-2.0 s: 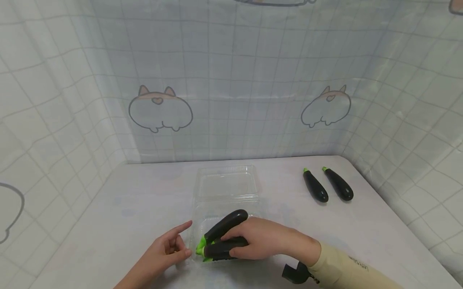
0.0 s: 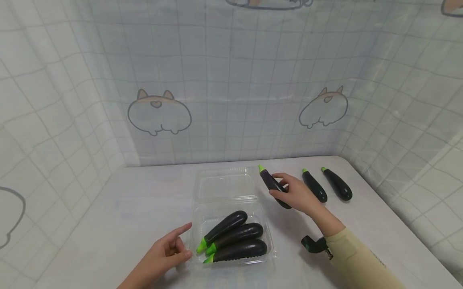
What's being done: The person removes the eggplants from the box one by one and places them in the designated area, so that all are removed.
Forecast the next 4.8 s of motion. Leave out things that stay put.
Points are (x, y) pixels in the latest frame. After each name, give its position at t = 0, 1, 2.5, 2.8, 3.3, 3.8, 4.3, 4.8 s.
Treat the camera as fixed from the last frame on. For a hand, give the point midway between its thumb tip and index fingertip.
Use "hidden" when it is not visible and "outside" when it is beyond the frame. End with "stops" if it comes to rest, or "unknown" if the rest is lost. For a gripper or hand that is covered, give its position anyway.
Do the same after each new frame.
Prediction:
dark purple eggplant with green stem: (276, 188) (291, 183) (291, 191) stops
right hand: (265, 185) (282, 178) (281, 185) (281, 185) (282, 185) (281, 179) (267, 182) (241, 198)

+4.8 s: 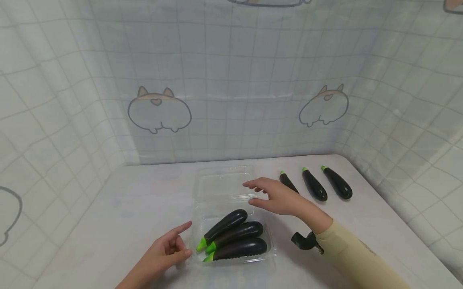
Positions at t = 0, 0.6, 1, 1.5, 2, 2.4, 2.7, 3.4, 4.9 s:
dark purple eggplant with green stem: (224, 226) (224, 226) (222, 226) (221, 228) (226, 213) (235, 203) (245, 201) (280, 200) (346, 212)
right hand: (241, 196) (220, 215) (216, 222) (215, 227) (221, 215) (232, 205) (240, 203) (274, 200) (340, 210)

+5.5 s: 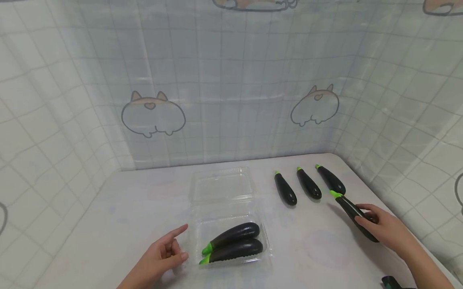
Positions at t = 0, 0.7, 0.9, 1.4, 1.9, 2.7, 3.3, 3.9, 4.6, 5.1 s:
dark purple eggplant with green stem: (354, 214) (362, 219) stops
right hand: (352, 214) (360, 216) (360, 217) (359, 217) (358, 217) (357, 217) (349, 200) (306, 185) (255, 195) (233, 210)

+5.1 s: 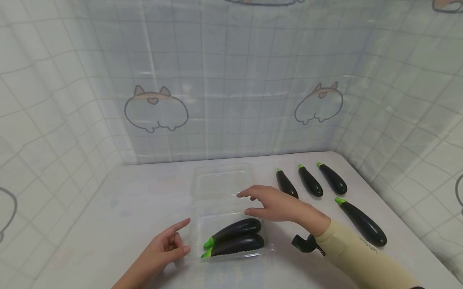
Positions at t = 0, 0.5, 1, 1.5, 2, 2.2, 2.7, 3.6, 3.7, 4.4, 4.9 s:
dark purple eggplant with green stem: (234, 230) (234, 230) (233, 232) (232, 231) (228, 217) (229, 213) (237, 202) (268, 196) (270, 196) (292, 199) (308, 206)
right hand: (236, 207) (224, 223) (222, 234) (222, 234) (218, 219) (219, 213) (227, 201) (258, 193) (261, 193) (283, 195) (299, 200)

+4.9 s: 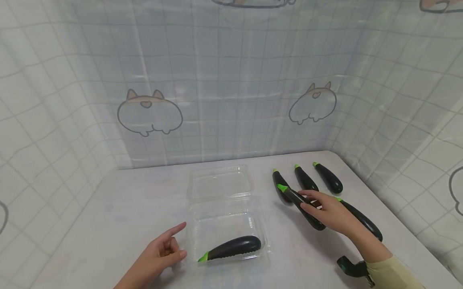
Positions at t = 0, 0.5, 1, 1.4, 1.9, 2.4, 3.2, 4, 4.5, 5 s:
dark purple eggplant with green stem: (304, 206) (318, 210) (329, 215) (332, 218) (332, 219) (331, 220) (332, 226) stops
right hand: (295, 201) (307, 204) (317, 209) (320, 212) (320, 214) (320, 215) (320, 213) (315, 205) (292, 197) (265, 200)

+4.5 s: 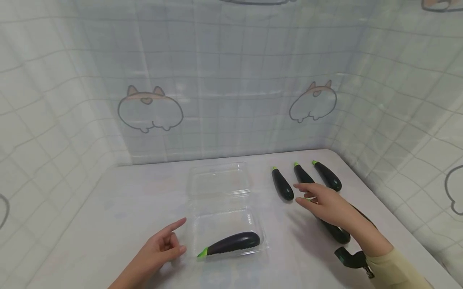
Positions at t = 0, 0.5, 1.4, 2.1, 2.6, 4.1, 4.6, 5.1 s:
dark purple eggplant with green stem: (231, 243) (231, 243) (231, 243) (229, 243) (229, 244) (248, 209) (267, 202) (279, 205)
right hand: (290, 194) (264, 197) (223, 224) (217, 248) (219, 250) (238, 206) (257, 198) (270, 200)

